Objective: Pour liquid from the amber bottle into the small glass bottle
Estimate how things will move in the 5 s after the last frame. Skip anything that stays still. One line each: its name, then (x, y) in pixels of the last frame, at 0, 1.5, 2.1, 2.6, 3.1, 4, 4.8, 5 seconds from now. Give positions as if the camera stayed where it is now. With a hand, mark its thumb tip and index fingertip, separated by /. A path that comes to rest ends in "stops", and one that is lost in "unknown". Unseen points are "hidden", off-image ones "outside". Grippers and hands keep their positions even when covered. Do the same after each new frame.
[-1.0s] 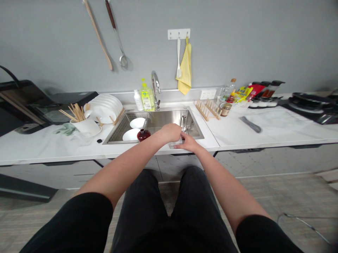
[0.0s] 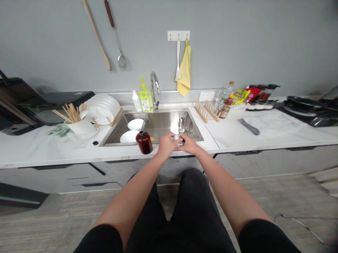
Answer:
small clear glass bottle: (178, 141) (176, 142) (203, 135) (219, 126) (221, 124) (218, 125) stops
small clear glass bottle: (74, 143) (74, 143) (74, 143) (74, 143) (74, 143) hidden (86, 151) (119, 160)
white pump dispenser top: hidden hidden hidden hidden hidden hidden (74, 148) (106, 158)
left hand: (180, 139)/(177, 138) (167, 132)/(171, 132) (173, 134)/(176, 137) (174, 135)/(176, 137) (176, 136)/(177, 137) (83, 145)/(88, 145) (87, 151)/(76, 150) (113, 163)/(106, 157)
right hand: (174, 150)/(175, 138) (174, 150)/(176, 138) (197, 139)/(205, 132) (213, 127)/(225, 124) (214, 126)/(232, 123) (188, 137)/(188, 133) (180, 143)/(179, 139) (163, 165)/(163, 153)

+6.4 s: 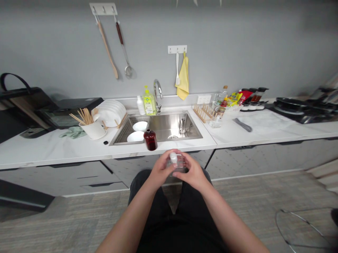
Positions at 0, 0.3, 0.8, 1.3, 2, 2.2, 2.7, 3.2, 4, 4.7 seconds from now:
small clear glass bottle: (177, 162) (177, 161) (178, 164) (178, 164) (176, 165) (177, 166) (178, 165) (177, 165) (173, 156) (179, 142)
white pump dispenser top: (173, 157) (174, 155) (173, 157) (173, 156) (171, 160) (172, 159) (169, 152) (164, 149) (156, 152) (90, 146)
left hand: (179, 161)/(178, 151) (180, 161)/(176, 151) (177, 160)/(178, 156) (177, 161)/(170, 143) (178, 165)/(178, 153) (175, 164)/(175, 154) (172, 154)/(169, 147) (167, 151)/(164, 144) (156, 152)/(154, 150) (95, 144)/(91, 146)
right hand: (171, 173)/(175, 153) (171, 173)/(175, 154) (173, 175)/(176, 155) (172, 175)/(175, 156) (171, 177)/(173, 156) (172, 177)/(175, 156) (172, 173)/(176, 155) (172, 173)/(176, 156) (170, 165)/(175, 150) (175, 146)/(180, 138)

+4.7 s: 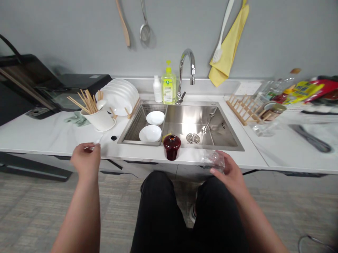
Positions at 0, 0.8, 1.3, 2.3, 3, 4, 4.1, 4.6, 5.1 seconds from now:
amber bottle: (172, 148) (172, 148) (172, 148) (184, 109) (183, 115) stops
small clear glass bottle: (214, 160) (208, 150) (208, 154) (200, 112) (197, 118) stops
white pump dispenser top: (94, 146) (103, 140) (108, 139) stops
left hand: (100, 145)/(95, 146) (109, 138)/(104, 142) (173, 157)/(156, 135) (189, 117)/(184, 104) (185, 122)/(185, 109) (185, 123)/(184, 111) (185, 122)/(184, 111) (182, 122)/(186, 111) (181, 122)/(186, 112)
right hand: (209, 168)/(215, 153) (204, 157)/(209, 143) (203, 160)/(208, 145) (196, 119)/(199, 111) (194, 125)/(195, 116) (194, 124)/(195, 116) (195, 124)/(195, 116) (194, 126)/(194, 117) (194, 127)/(194, 118)

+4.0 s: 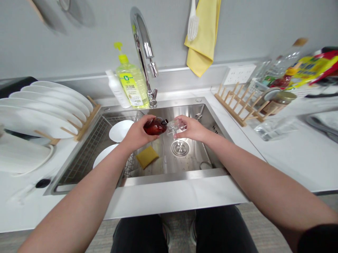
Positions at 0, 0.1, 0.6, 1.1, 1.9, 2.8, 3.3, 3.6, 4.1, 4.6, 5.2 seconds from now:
left hand: (159, 137)/(156, 119) (159, 137)/(156, 118) (156, 136)/(159, 119) (155, 135)/(160, 119) (152, 133)/(161, 119) (151, 133)/(162, 118) (150, 131)/(162, 119) stops

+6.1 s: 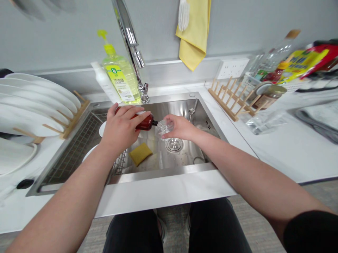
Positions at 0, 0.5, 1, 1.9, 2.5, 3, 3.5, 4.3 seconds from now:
amber bottle: (146, 122) (146, 121) (146, 122) (144, 119) (145, 118) (147, 113) (147, 109) (153, 102)
left hand: (138, 126)/(151, 113) (138, 127)/(152, 113) (138, 126)/(152, 113) (137, 124)/(151, 112) (137, 121)/(154, 110) (138, 117)/(158, 106) (138, 113)/(160, 104) (144, 100)/(165, 97)
right hand: (162, 138)/(163, 123) (162, 138)/(164, 123) (162, 138)/(163, 123) (161, 136)/(163, 123) (160, 135)/(163, 121) (160, 134)/(163, 118) (160, 133)/(163, 116) (159, 131)/(164, 110)

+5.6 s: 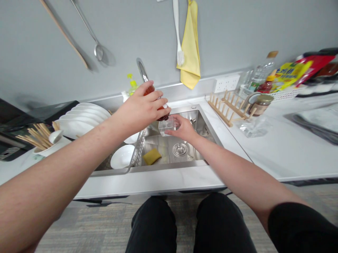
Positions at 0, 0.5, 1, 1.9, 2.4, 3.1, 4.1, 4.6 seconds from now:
amber bottle: (161, 112) (163, 112) (161, 112) (145, 133) (144, 134) (139, 136) (143, 167) (160, 215)
small clear glass bottle: (167, 125) (168, 125) (167, 124) (168, 127) (170, 128) (248, 161) (257, 174) (257, 174)
left hand: (161, 109)/(168, 112) (159, 103)/(158, 97) (154, 107)/(157, 101) (150, 134)/(139, 126) (151, 135)/(138, 124) (148, 143)/(130, 128) (151, 174)/(133, 152) (127, 229)/(131, 195)
right hand: (163, 133)/(167, 118) (164, 133)/(168, 118) (164, 133)/(168, 118) (165, 133)/(168, 120) (165, 137)/(171, 121) (236, 167)/(253, 156) (226, 210)/(227, 199) (151, 240)/(163, 194)

